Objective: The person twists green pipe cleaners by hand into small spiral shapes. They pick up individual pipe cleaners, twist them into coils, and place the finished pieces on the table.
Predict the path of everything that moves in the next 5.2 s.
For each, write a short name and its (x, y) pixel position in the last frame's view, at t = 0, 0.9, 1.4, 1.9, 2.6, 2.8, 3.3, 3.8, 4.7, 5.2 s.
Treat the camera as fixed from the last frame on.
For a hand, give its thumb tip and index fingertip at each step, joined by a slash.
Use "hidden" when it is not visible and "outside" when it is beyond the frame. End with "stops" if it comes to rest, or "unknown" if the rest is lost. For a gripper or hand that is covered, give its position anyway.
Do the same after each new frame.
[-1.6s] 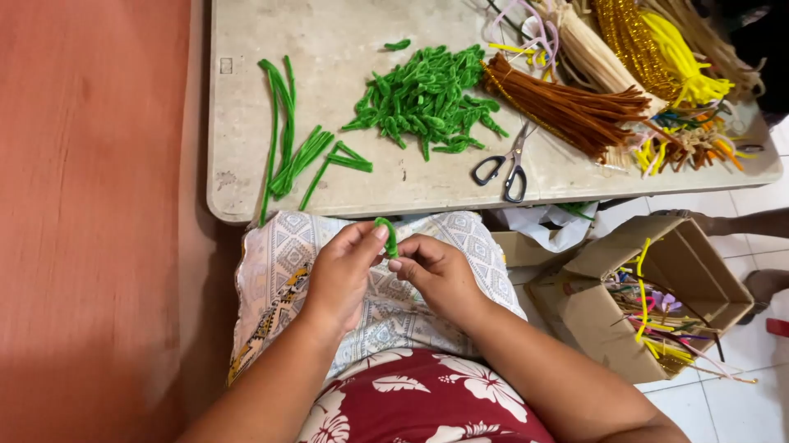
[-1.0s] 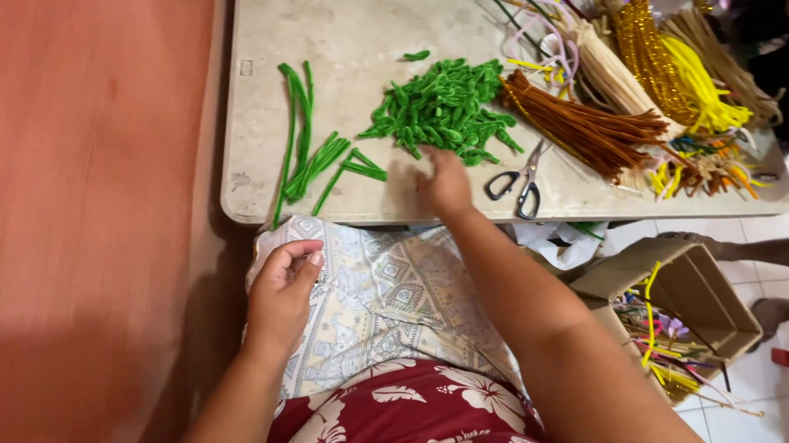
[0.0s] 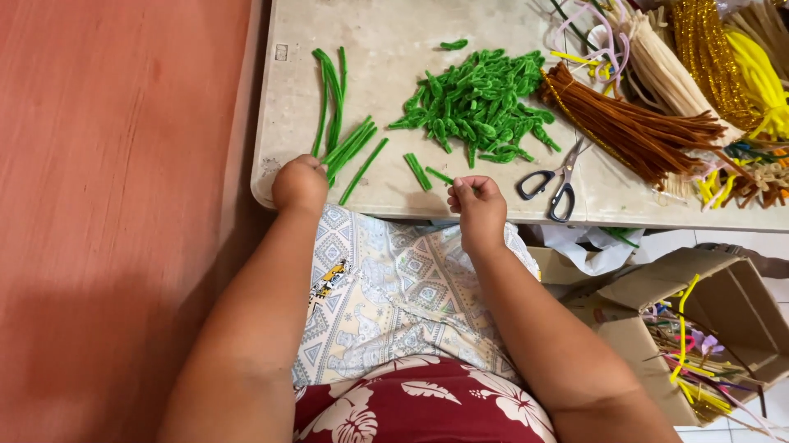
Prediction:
short green pipe cleaner: (444, 178) (444, 238) (447, 265) (446, 278) (446, 275) (446, 275) (449, 280) (447, 277) (446, 268) (464, 272)
long green pipe cleaner: hidden (459, 222) (437, 243) (438, 252) (435, 253) (436, 254) (441, 260) (435, 253) (435, 249) (442, 249)
left hand: (324, 169)/(320, 169) (427, 272)/(427, 263) (438, 260)/(432, 241) (437, 264)/(428, 253) (434, 266)/(428, 255) (436, 268)/(429, 257) (439, 272)/(435, 262) (431, 261)/(425, 262) (435, 259)/(428, 258) (437, 261)/(432, 261)
right hand: (458, 181)/(459, 183) (446, 226)/(451, 225) (457, 248)/(450, 240) (452, 262)/(448, 255) (454, 263)/(451, 256) (450, 262)/(448, 261) (442, 264)/(446, 254) (479, 240)/(460, 237) (455, 265)/(455, 257) (497, 245)/(472, 245)

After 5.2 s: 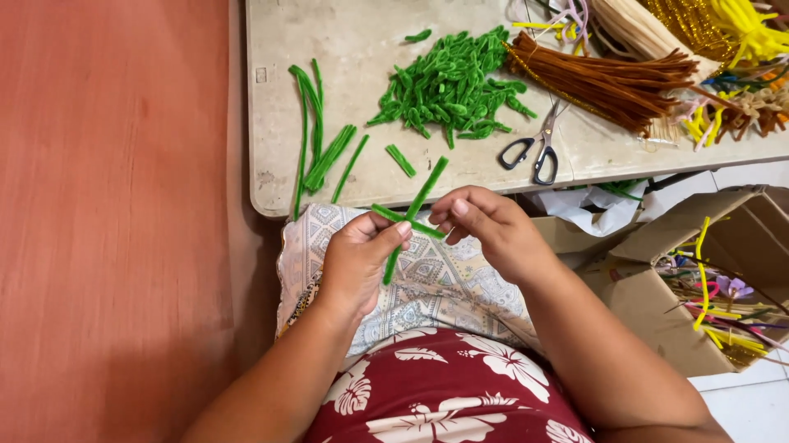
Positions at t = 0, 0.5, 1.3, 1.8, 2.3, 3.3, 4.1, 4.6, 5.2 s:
short green pipe cleaner: (409, 223) (415, 237) (446, 297) (427, 276) (423, 261) (421, 246) (429, 249) (434, 253) (436, 249)
long green pipe cleaner: (411, 217) (427, 236) (442, 268) (423, 255) (415, 256) (400, 244) (407, 249) (410, 253) (419, 253)
left hand: (407, 228)/(403, 229) (413, 245)/(407, 246) (424, 280)/(429, 282) (408, 263)/(414, 264) (408, 262)/(410, 249) (399, 247)/(398, 242) (401, 252)/(404, 253) (410, 251)/(408, 249) (382, 259)/(389, 231)
right hand: (455, 202)/(436, 208) (425, 251)/(412, 224) (457, 294)/(445, 287) (425, 275)/(428, 246) (423, 266)/(418, 253) (416, 258)/(414, 230) (418, 257)/(418, 246) (417, 255)/(419, 249) (426, 255)/(424, 253)

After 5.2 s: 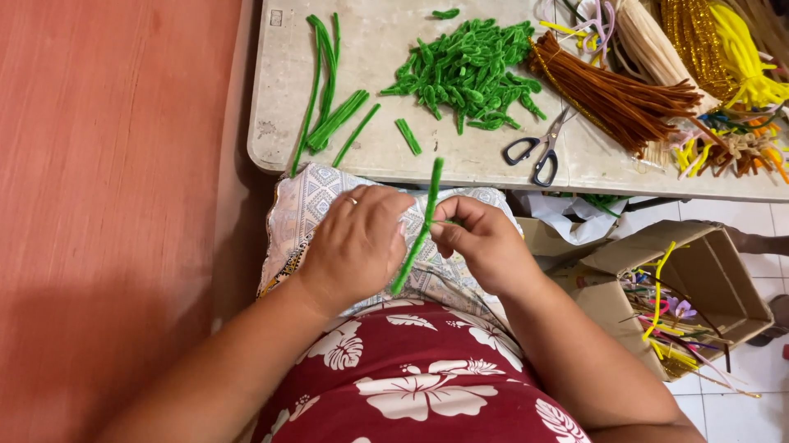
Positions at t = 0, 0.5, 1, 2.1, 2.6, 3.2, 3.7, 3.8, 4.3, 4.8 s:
short green pipe cleaner: (444, 224) (441, 234) (437, 244) (440, 230) (428, 225) (428, 255) (419, 228) (411, 231) (413, 239) (430, 216)
long green pipe cleaner: (427, 225) (426, 252) (414, 237) (411, 223) (401, 218) (416, 236) (419, 219) (410, 221) (411, 239) (423, 214)
left hand: (398, 223)/(411, 196) (425, 245)/(417, 231) (414, 226)/(424, 240) (417, 224)/(414, 234) (405, 214)/(402, 231) (411, 245)/(410, 249) (402, 218)/(402, 219) (393, 220)/(394, 222) (397, 229)/(397, 236) (403, 194)/(412, 200)
right hand: (434, 229)/(432, 226) (428, 246)/(425, 243) (427, 238)/(424, 237) (424, 232)/(424, 223) (428, 230)/(427, 231) (430, 218)/(438, 168) (440, 219)/(463, 168) (454, 221)/(464, 167) (420, 246)/(417, 238) (425, 226)/(428, 226)

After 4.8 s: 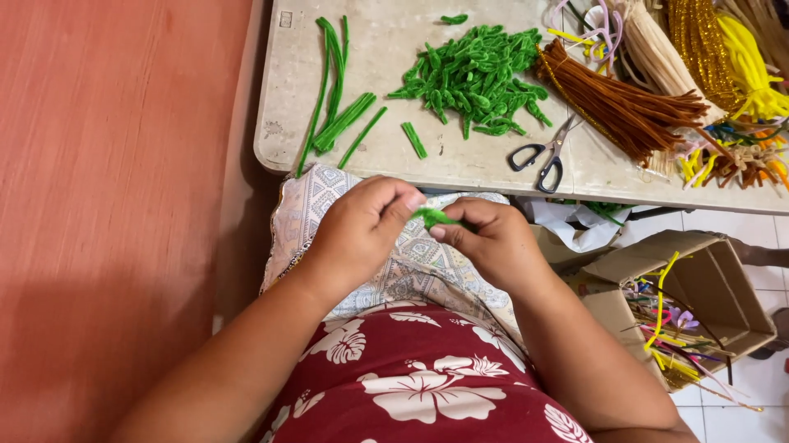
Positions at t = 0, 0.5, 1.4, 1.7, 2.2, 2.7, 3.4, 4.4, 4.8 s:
short green pipe cleaner: (436, 218) (445, 208) (434, 220) (439, 222) (439, 216) (429, 213) (438, 221) (429, 237) (436, 226)
long green pipe cleaner: (429, 215) (432, 201) (427, 222) (430, 222) (433, 216) (426, 213) (433, 223) (425, 241) (431, 229)
left hand: (411, 195)/(419, 201) (364, 193)/(381, 165) (413, 224)/(422, 215) (420, 212)/(424, 201) (413, 198)/(416, 192) (411, 194)/(417, 193) (416, 239)/(416, 242) (420, 245)/(416, 255) (416, 233)/(416, 211)
right hand: (431, 228)/(434, 228) (441, 217)/(443, 214) (425, 226)/(425, 226) (421, 227)/(420, 224) (426, 225)/(437, 198) (451, 209)/(449, 200) (432, 226)/(428, 210) (429, 238)/(428, 229) (447, 224)/(449, 215)

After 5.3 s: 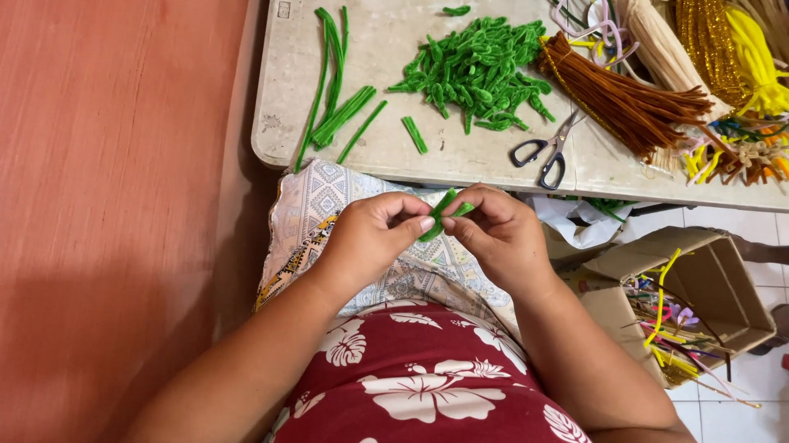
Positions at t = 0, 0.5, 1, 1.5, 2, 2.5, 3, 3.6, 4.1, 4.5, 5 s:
short green pipe cleaner: (434, 229) (434, 230) (433, 228) (438, 216) (436, 223) (439, 216) (442, 244) (458, 227) (442, 254) (461, 238) (438, 260)
long green pipe cleaner: (435, 223) (438, 219) (434, 227) (439, 215) (439, 218) (442, 210) (447, 239) (459, 225) (444, 253) (464, 237) (440, 258)
left hand: (426, 222)/(430, 214) (425, 225)/(428, 221) (418, 211)/(427, 216) (431, 231)/(430, 233) (430, 236)/(422, 246) (437, 218)/(433, 231) (444, 229)/(447, 248) (451, 243)/(441, 240) (441, 240)/(447, 262) (445, 237)/(445, 234) (444, 241)/(451, 261)
right hand: (441, 219)/(444, 213) (441, 222)/(442, 192) (443, 214)/(445, 208) (445, 209)/(446, 203) (456, 208)/(461, 174) (451, 208)/(454, 207) (454, 232)/(452, 228) (474, 228)/(458, 227) (459, 245)/(459, 242) (492, 219)/(460, 222) (460, 249)/(461, 246)

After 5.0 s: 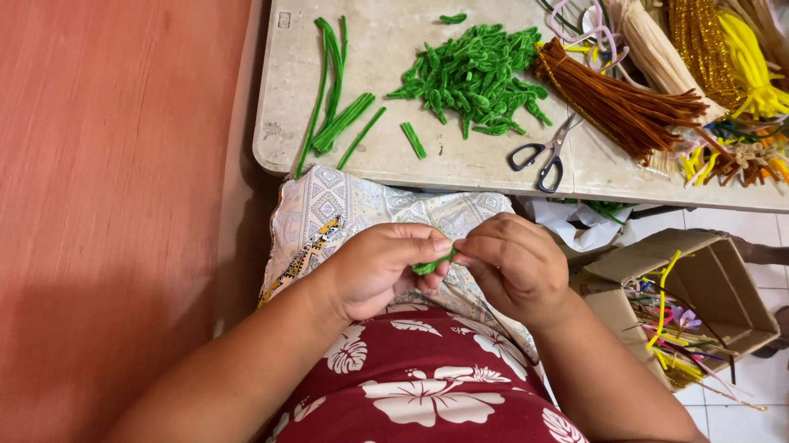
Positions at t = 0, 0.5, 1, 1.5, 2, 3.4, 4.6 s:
short green pipe cleaner: (434, 262) (452, 234) (462, 241) (458, 237) (435, 258) (437, 247) (430, 219)
long green pipe cleaner: (435, 261) (454, 234) (465, 239) (459, 237) (438, 257) (439, 249) (430, 219)
left hand: (439, 244)/(447, 263) (440, 240)/(443, 233) (443, 237)/(448, 248) (438, 238)/(437, 238) (439, 242)/(441, 265) (424, 249)/(420, 266) (428, 202)/(431, 213)
right hand: (455, 251)/(456, 248) (469, 235)/(460, 227) (465, 244)/(465, 237) (477, 233)/(458, 242) (460, 246)/(453, 250) (441, 256)/(441, 247) (433, 232)/(431, 239)

